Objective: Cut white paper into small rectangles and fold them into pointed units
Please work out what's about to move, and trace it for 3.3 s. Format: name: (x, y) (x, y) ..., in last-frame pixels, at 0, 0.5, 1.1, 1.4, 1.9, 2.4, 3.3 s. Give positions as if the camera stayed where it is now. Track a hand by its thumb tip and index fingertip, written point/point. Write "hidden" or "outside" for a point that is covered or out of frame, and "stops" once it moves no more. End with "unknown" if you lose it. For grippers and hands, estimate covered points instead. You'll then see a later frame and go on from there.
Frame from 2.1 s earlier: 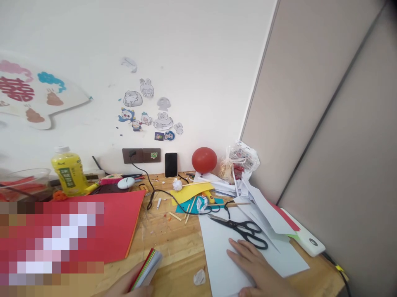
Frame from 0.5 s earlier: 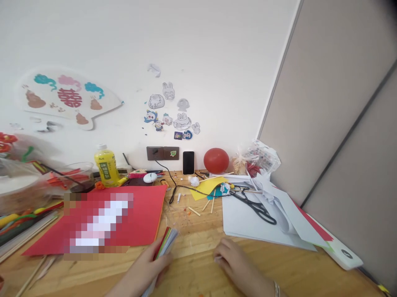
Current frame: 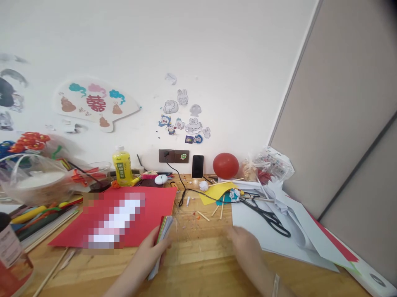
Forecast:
stack of small paper rectangles: (162, 239) (157, 236) (151, 233) (152, 233) (152, 232) (190, 218) (237, 200)
small whitish scrap: (236, 239) (243, 216) (243, 216) (243, 216) (243, 216) hidden hidden
right hand: (231, 228)/(228, 230) (174, 268)/(163, 251) (185, 254)/(175, 233) (201, 221)/(194, 211) unknown

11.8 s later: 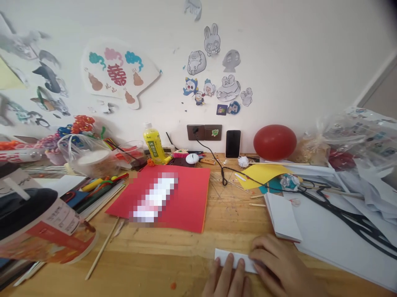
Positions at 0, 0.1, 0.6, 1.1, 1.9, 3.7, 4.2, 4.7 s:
small white paper rectangle: (236, 261) (237, 261) (238, 261) (238, 261) (238, 261) (239, 260) (234, 256) (254, 267)
right hand: (257, 261)/(250, 266) (257, 262)/(250, 266) (257, 262)/(249, 261) (258, 261)/(252, 261) (257, 263)/(252, 260) (280, 278)/(265, 278) (255, 265)/(252, 272) (273, 265)/(257, 261)

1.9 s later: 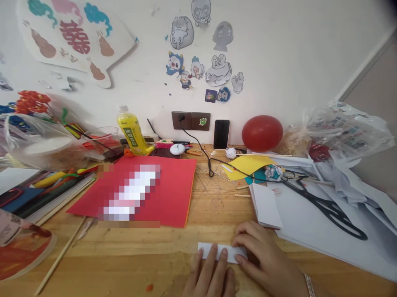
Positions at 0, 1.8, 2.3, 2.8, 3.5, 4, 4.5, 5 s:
small white paper rectangle: (221, 253) (222, 253) (218, 248) (238, 258) (225, 257) (231, 258) stops
right hand: (240, 253)/(235, 251) (261, 267)/(247, 268) (238, 255)/(235, 261) (255, 255)/(240, 252) (242, 284)/(238, 290) (250, 279)/(241, 282) (245, 280)/(249, 280) (249, 276)/(253, 281)

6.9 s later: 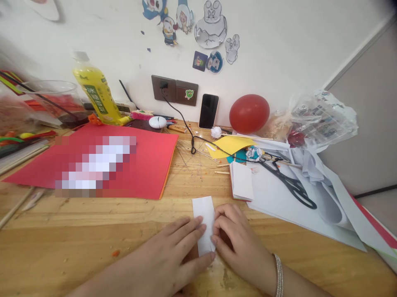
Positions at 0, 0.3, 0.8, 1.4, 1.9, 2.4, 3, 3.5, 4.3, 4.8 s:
left hand: (181, 296)/(215, 254) outside/(216, 254) outside/(215, 250) outside/(215, 254) (195, 257)/(187, 218) (191, 262)/(195, 232) (189, 254)/(199, 236) (201, 280)/(212, 254) (209, 284)/(215, 251) (209, 280)/(215, 250)
right hand: (218, 235)/(217, 239) (217, 234)/(218, 241) (216, 234)/(217, 242) (223, 227)/(210, 226) (217, 252)/(202, 243) (216, 251)/(205, 234) (229, 232)/(211, 234) (219, 244)/(216, 247) (214, 237)/(216, 239) (214, 236)/(216, 239)

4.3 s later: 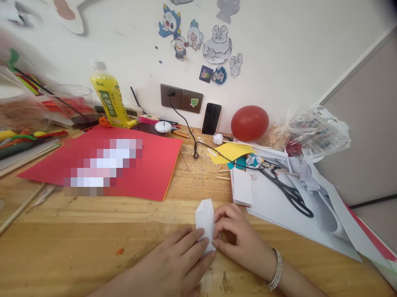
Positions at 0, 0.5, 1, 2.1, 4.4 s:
small white paper rectangle: (206, 227) (206, 227) (207, 226) (205, 217) (220, 259)
left hand: (209, 286)/(215, 254) (209, 282)/(215, 253) (208, 284)/(216, 256) (187, 245)/(194, 215) unknown
right hand: (214, 241)/(216, 242) (214, 239)/(217, 242) (214, 235)/(215, 236) (233, 224)/(215, 222) (214, 236)/(211, 238)

